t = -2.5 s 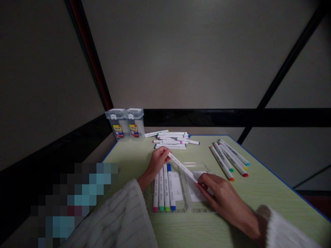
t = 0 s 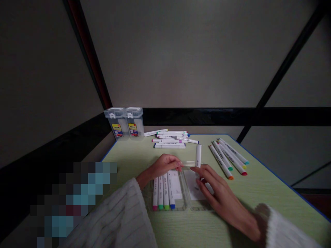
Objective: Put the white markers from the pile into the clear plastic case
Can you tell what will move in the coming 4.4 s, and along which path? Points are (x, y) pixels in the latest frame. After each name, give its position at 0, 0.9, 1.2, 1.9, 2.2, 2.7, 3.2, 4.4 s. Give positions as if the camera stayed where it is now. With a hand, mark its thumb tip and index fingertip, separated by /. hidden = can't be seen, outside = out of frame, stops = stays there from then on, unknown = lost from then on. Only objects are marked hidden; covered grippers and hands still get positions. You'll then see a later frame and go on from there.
white marker with pale gray cap: (198, 165) (187, 173) (187, 173) (184, 173) (183, 176) (180, 180) (178, 184) (178, 184)
left hand: (184, 164)/(183, 170) (182, 164)/(180, 165) (180, 160)/(179, 164) (177, 154)/(174, 163) (177, 155)/(175, 162) (180, 158)/(175, 159) (180, 161)/(176, 162) (180, 162)/(176, 163)
right hand: (199, 182)/(189, 169) (201, 190)/(182, 177) (197, 190)/(182, 178) (193, 194)/(181, 185) (192, 201)/(180, 190) (188, 208)/(178, 200) (185, 211)/(180, 213) (185, 208)/(185, 209)

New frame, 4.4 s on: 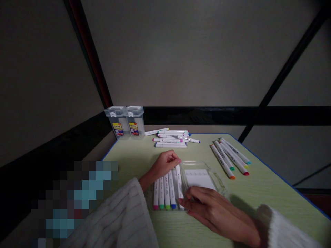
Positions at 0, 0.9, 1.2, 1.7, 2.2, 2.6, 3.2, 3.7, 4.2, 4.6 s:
right hand: (186, 208)/(186, 209) (185, 208)/(185, 209) (187, 209)/(180, 204) (187, 209)/(180, 207) (184, 208)/(186, 213) (185, 209)/(183, 211) (185, 211)/(179, 209) (186, 210)/(180, 209) (186, 210)/(185, 210) (188, 209)/(185, 210)

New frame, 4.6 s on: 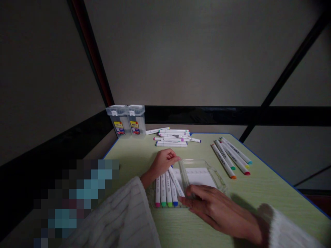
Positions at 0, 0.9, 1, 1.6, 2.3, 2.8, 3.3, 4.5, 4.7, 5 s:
left hand: (181, 158)/(176, 160) (179, 163)/(175, 157) stops
right hand: (189, 207)/(186, 208) (189, 206)/(180, 202) (189, 207)/(181, 204) (189, 207)/(183, 205) (189, 207)/(182, 204) (189, 208)/(181, 204) (191, 208)/(181, 202) stops

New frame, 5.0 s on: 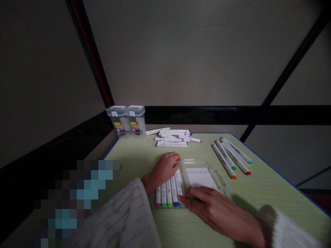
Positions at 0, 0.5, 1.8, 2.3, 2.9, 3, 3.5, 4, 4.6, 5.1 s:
white marker with dark green cap: (172, 145) (172, 145) (172, 145) (172, 145) (172, 146) (172, 147) (173, 149) (173, 151) (173, 152) (176, 156)
left hand: (177, 164)/(180, 165) (179, 163)/(181, 167) (175, 161)/(171, 147) (175, 160)/(171, 148) (176, 160)/(171, 148) (176, 160)/(172, 147) (175, 160)/(172, 149) (175, 160)/(172, 152) (175, 159)/(173, 157) (175, 159)/(175, 157)

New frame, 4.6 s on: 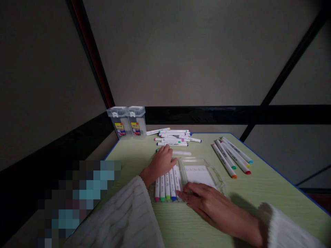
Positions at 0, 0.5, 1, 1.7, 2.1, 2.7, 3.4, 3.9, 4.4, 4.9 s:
white marker with dark green cap: (174, 152) (176, 155) (177, 157) (175, 156) (177, 157) (175, 152) (165, 147) (177, 162) (179, 163) (181, 168)
left hand: (175, 159)/(173, 157) (175, 159)/(175, 157) (176, 159)/(176, 158) (176, 159)/(173, 158) (176, 159)/(174, 159) (171, 155)/(174, 155) (171, 142)/(165, 139) (185, 153)/(177, 149) (189, 160)/(182, 152) (192, 165)/(187, 147)
right hand: (189, 202)/(178, 198) (188, 202)/(178, 198) (189, 203)/(177, 198) (189, 205)/(177, 199) (189, 205)/(177, 200) (189, 204)/(176, 198) (189, 204)/(177, 199) (191, 205)/(175, 190) (191, 205)/(178, 197) (191, 204)/(179, 193)

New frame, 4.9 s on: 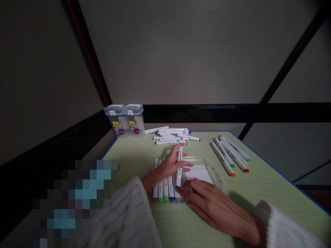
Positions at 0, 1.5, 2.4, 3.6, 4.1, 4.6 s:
white marker with dark green cap: (179, 167) (179, 177) stops
left hand: (190, 164)/(185, 146) (180, 162)/(182, 165) (178, 158)/(180, 161) stops
right hand: (189, 203)/(177, 193) (190, 203)/(176, 184) (191, 203)/(176, 187) (190, 203)/(175, 189) (190, 203)/(176, 191) (189, 202)/(178, 193)

